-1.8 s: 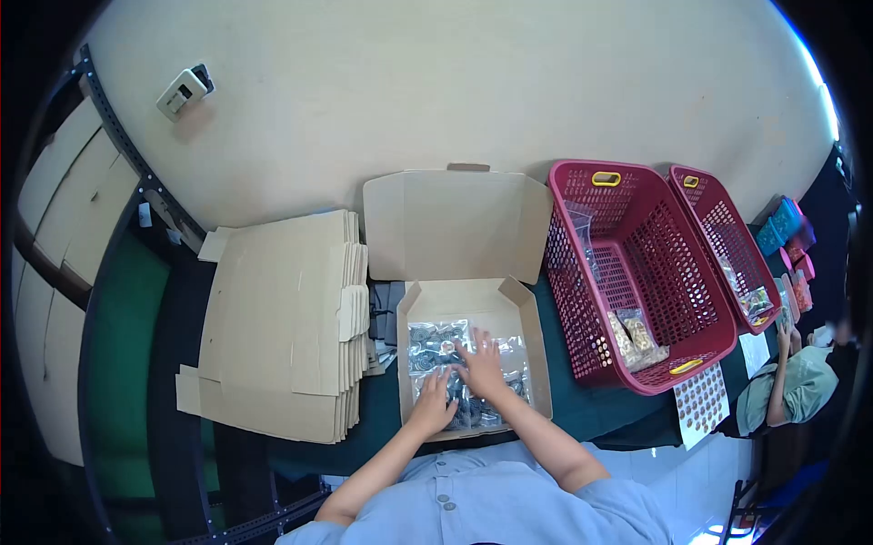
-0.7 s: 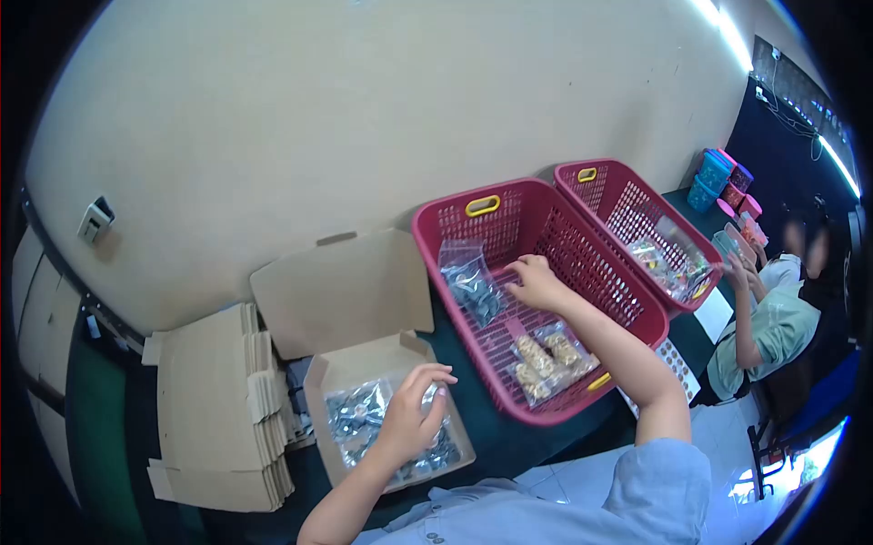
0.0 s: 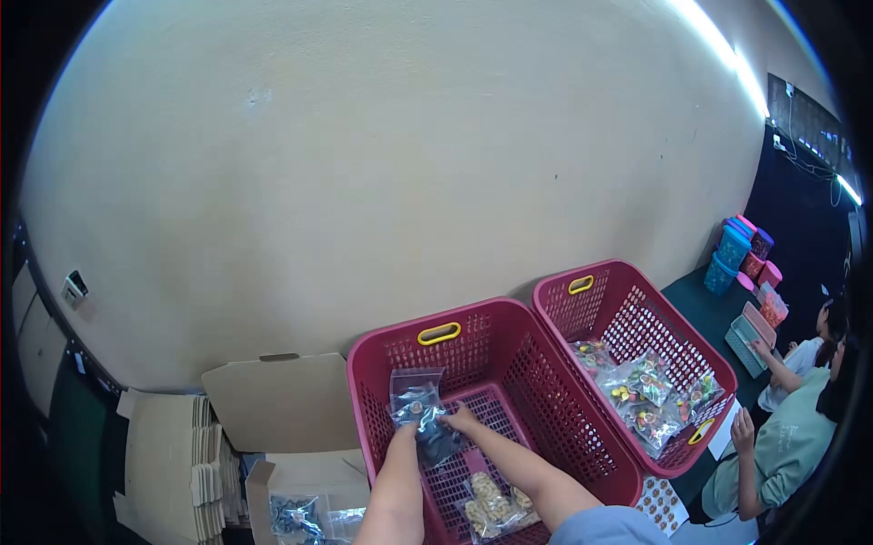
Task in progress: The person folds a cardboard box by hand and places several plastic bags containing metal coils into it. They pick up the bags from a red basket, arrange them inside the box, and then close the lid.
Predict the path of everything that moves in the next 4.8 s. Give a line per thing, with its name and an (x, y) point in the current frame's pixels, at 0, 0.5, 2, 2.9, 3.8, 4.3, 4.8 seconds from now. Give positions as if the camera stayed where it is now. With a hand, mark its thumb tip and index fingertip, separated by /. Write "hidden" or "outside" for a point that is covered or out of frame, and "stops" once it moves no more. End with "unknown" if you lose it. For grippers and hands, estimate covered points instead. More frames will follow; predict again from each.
clear zip bag of dark coils: (431, 425) (431, 387) (265, 537) outside outside outside outside
left hand: (423, 408)/(416, 415) (431, 385)/(419, 367) outside/(252, 541) outside outside outside outside
right hand: (438, 413)/(452, 398) (450, 349)/(449, 347) outside/(278, 544) outside outside outside outside

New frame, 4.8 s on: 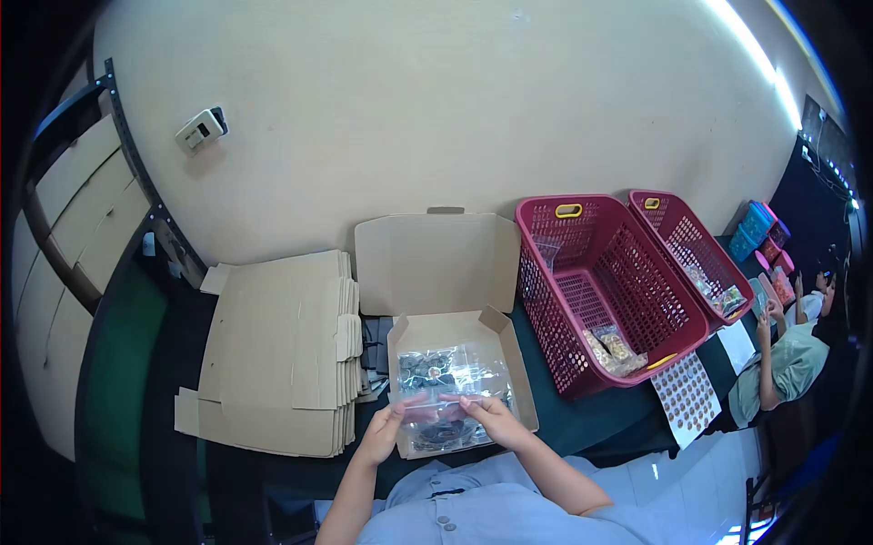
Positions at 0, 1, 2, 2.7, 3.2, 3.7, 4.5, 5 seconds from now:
clear zip bag of dark coils: (441, 420) (450, 407) (458, 411) (443, 384) (448, 393) (448, 395) (451, 415) (452, 397)
left hand: (406, 400)/(420, 392) (417, 404)/(437, 395) (410, 411)/(436, 402) (448, 416)/(443, 407) (455, 427)/(446, 411) (444, 410)/(442, 407) (441, 411)/(440, 407) (423, 407)/(415, 372)
right hand: (464, 398)/(446, 399) (473, 379)/(461, 386) (476, 378)/(467, 380) (472, 379)/(469, 367) (460, 410)/(460, 394) (465, 402)/(461, 388) (469, 402)/(458, 408) (490, 380)/(472, 364)

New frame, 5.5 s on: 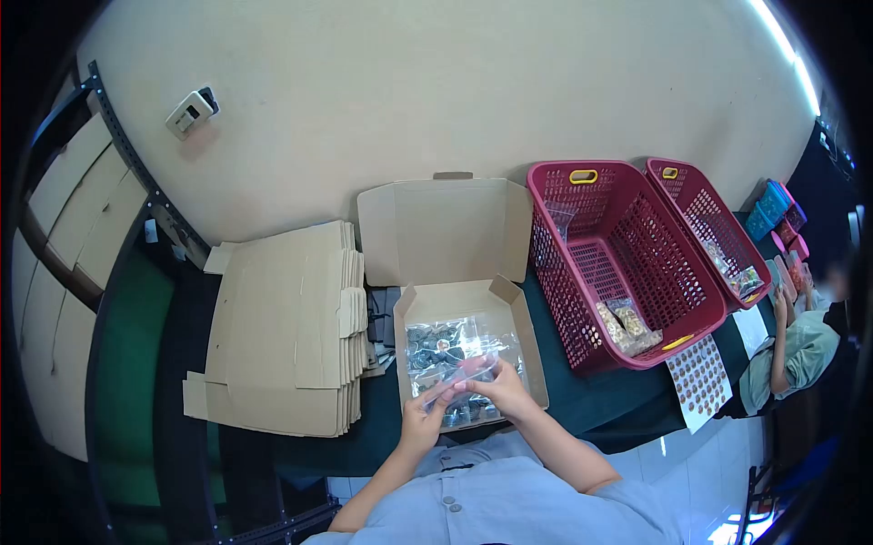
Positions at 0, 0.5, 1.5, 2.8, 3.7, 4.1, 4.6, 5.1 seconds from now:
clear zip bag of dark coils: (461, 384) (467, 390) (482, 358) (481, 337) stops
clear zip bag of dark coils: (561, 222) (561, 222) (561, 222) (561, 222) (547, 230) (580, 205) (492, 293) (438, 371)
left hand: (450, 395)/(455, 383) (447, 407)/(461, 387) (449, 371)/(447, 363) (556, 265)/(562, 252) (555, 229)/(539, 229) (577, 211)/(556, 178) (499, 321)/(489, 304) (446, 398)/(428, 376)
right hand: (465, 379)/(470, 366) (500, 370)/(485, 374) (535, 346)/(539, 337) (600, 231)/(597, 225) (554, 236)/(556, 238) (595, 216)/(593, 216) (513, 334)/(511, 307) (456, 391)/(460, 379)

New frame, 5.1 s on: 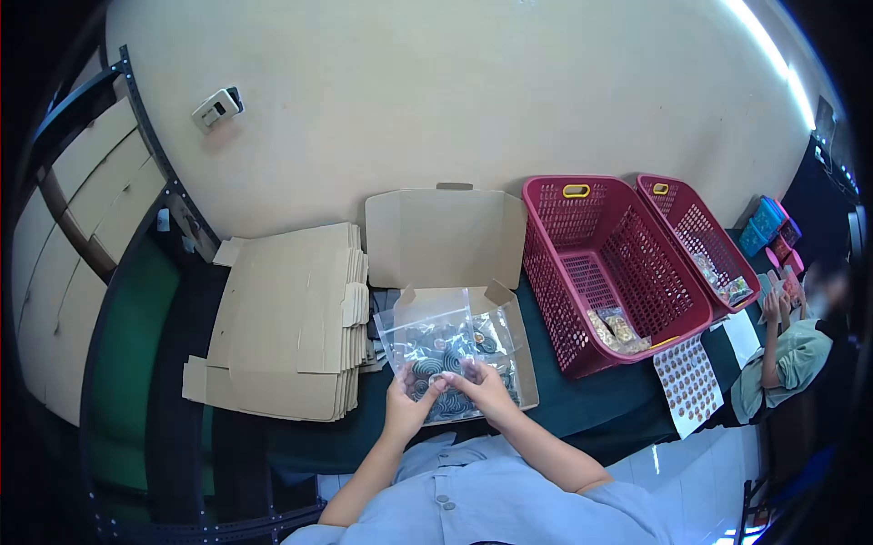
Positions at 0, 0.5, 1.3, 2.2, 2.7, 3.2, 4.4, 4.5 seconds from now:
clear zip bag of dark coils: (434, 357) (444, 366) (444, 367) (435, 385) (447, 386) (442, 372) stops
left hand: (440, 381)/(424, 362) (454, 406)/(444, 383) (449, 399)/(439, 377) (429, 392)/(426, 383) (420, 393)/(430, 373) (454, 403)/(441, 360) (457, 393)/(440, 352) (447, 388)/(441, 363)
right hand: (450, 376)/(453, 367) (452, 387)/(461, 376) (456, 373)/(457, 370) (455, 375)/(449, 374) (476, 371)/(456, 376) (446, 381)/(454, 351) (450, 382)/(443, 360) (449, 372)/(466, 345)

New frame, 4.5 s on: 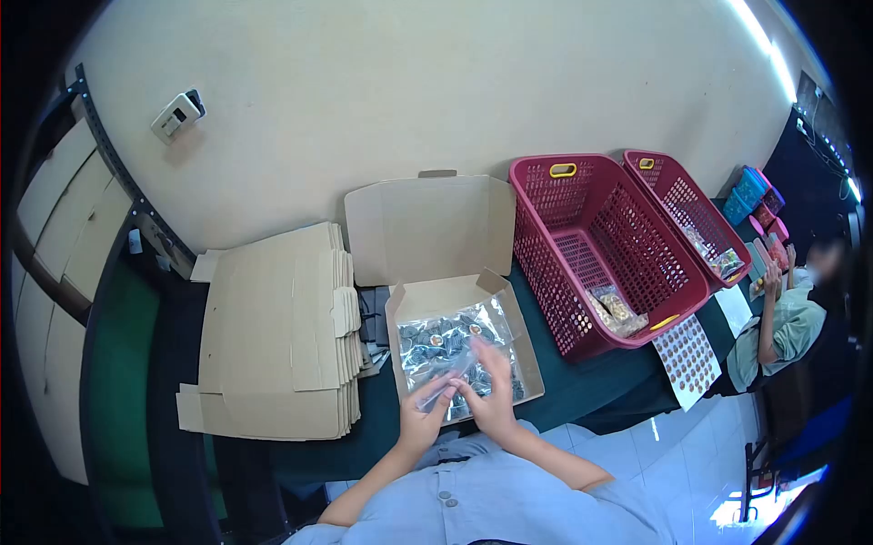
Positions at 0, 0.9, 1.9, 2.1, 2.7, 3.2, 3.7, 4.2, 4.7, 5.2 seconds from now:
cardboard box with hinged lid: (450, 313) (450, 313) (450, 313) (450, 313) (451, 305) (449, 303) (452, 301) (463, 333) (471, 355) (473, 363)
clear zip bag of dark coils: (445, 379) (458, 367) (454, 382) (452, 382) (454, 389) (454, 389) (454, 389) (454, 389) (454, 389) hidden
left hand: (457, 395)/(446, 369) (456, 407)/(448, 373) (434, 390)/(401, 361) (420, 387)/(406, 364) (402, 315)/(378, 295) (395, 304)/(398, 308) (401, 306)/(376, 300) (382, 301)/(362, 295) (399, 369)/(394, 365) (389, 403)/(391, 390)
right hand: (458, 379)/(473, 349) (512, 340)/(482, 338) (470, 385)/(492, 356) (471, 399)/(479, 363) (510, 301)/(515, 287) (498, 268)/(505, 265) (522, 263)/(521, 267) (540, 324)/(539, 323) (524, 342)/(527, 341) (574, 355)/(543, 356)

